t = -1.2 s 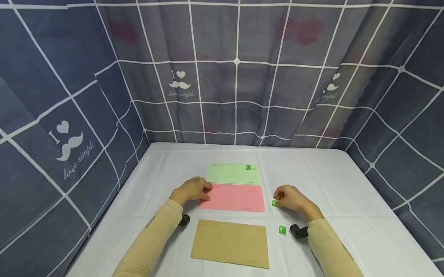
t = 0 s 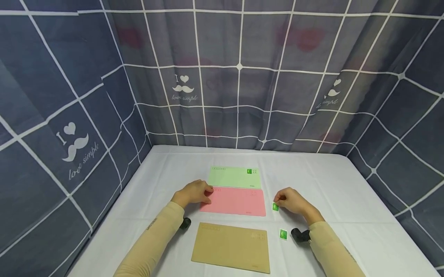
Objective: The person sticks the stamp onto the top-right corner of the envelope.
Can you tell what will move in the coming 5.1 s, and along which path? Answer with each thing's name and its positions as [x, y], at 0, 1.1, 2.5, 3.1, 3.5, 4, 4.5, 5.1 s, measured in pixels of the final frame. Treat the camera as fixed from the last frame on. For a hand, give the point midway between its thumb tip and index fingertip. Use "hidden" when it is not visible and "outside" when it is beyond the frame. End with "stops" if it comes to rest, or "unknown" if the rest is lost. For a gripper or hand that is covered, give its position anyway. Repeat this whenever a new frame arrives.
green postage stamp: [275, 207] [266, 195] [253, 192] [251, 193] [249, 193] stops
right hand: [276, 207] [268, 194] [254, 190] [251, 191] [249, 191] stops

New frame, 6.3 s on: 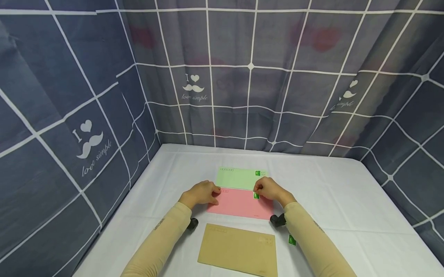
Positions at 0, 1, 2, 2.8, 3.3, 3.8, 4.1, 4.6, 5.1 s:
right hand: [256, 194] [256, 194] [257, 197] [258, 202] [257, 203] stops

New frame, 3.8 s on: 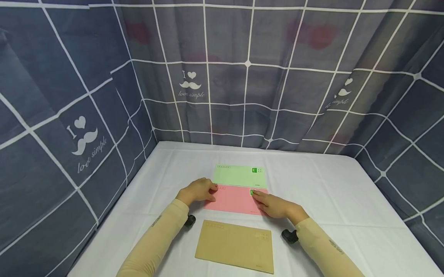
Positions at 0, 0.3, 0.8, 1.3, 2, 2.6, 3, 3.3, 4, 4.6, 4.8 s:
left hand: [215, 197] [215, 197] [215, 198] [215, 198] [216, 199] [219, 201] [223, 203] [225, 208] [233, 227] [234, 245] [233, 244]

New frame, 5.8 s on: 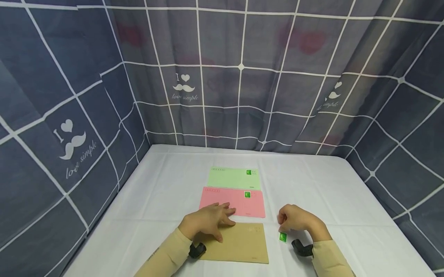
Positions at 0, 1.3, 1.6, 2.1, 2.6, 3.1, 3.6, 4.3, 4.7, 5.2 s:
green postage stamp: [283, 237] [283, 237] [283, 238] [284, 238] [283, 237] [280, 234] [275, 228] [269, 222] [264, 220] [258, 221]
right hand: [282, 232] [283, 236] [284, 237] [283, 237] [283, 237] [280, 232] [277, 226] [270, 221] [264, 219] [258, 219]

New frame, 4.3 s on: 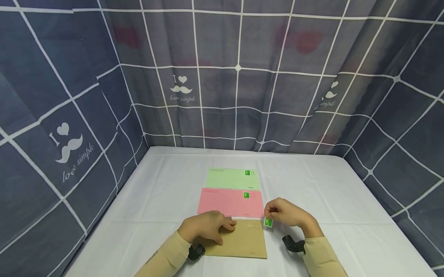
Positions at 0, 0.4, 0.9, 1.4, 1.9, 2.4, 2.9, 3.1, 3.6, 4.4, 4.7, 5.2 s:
green postage stamp: [268, 222] [262, 220] [257, 221] [252, 222] stops
right hand: [269, 221] [263, 219] [257, 219] [250, 220] [249, 222] [248, 222] [247, 223] [247, 223] [247, 223] [247, 223] [248, 223] [250, 218]

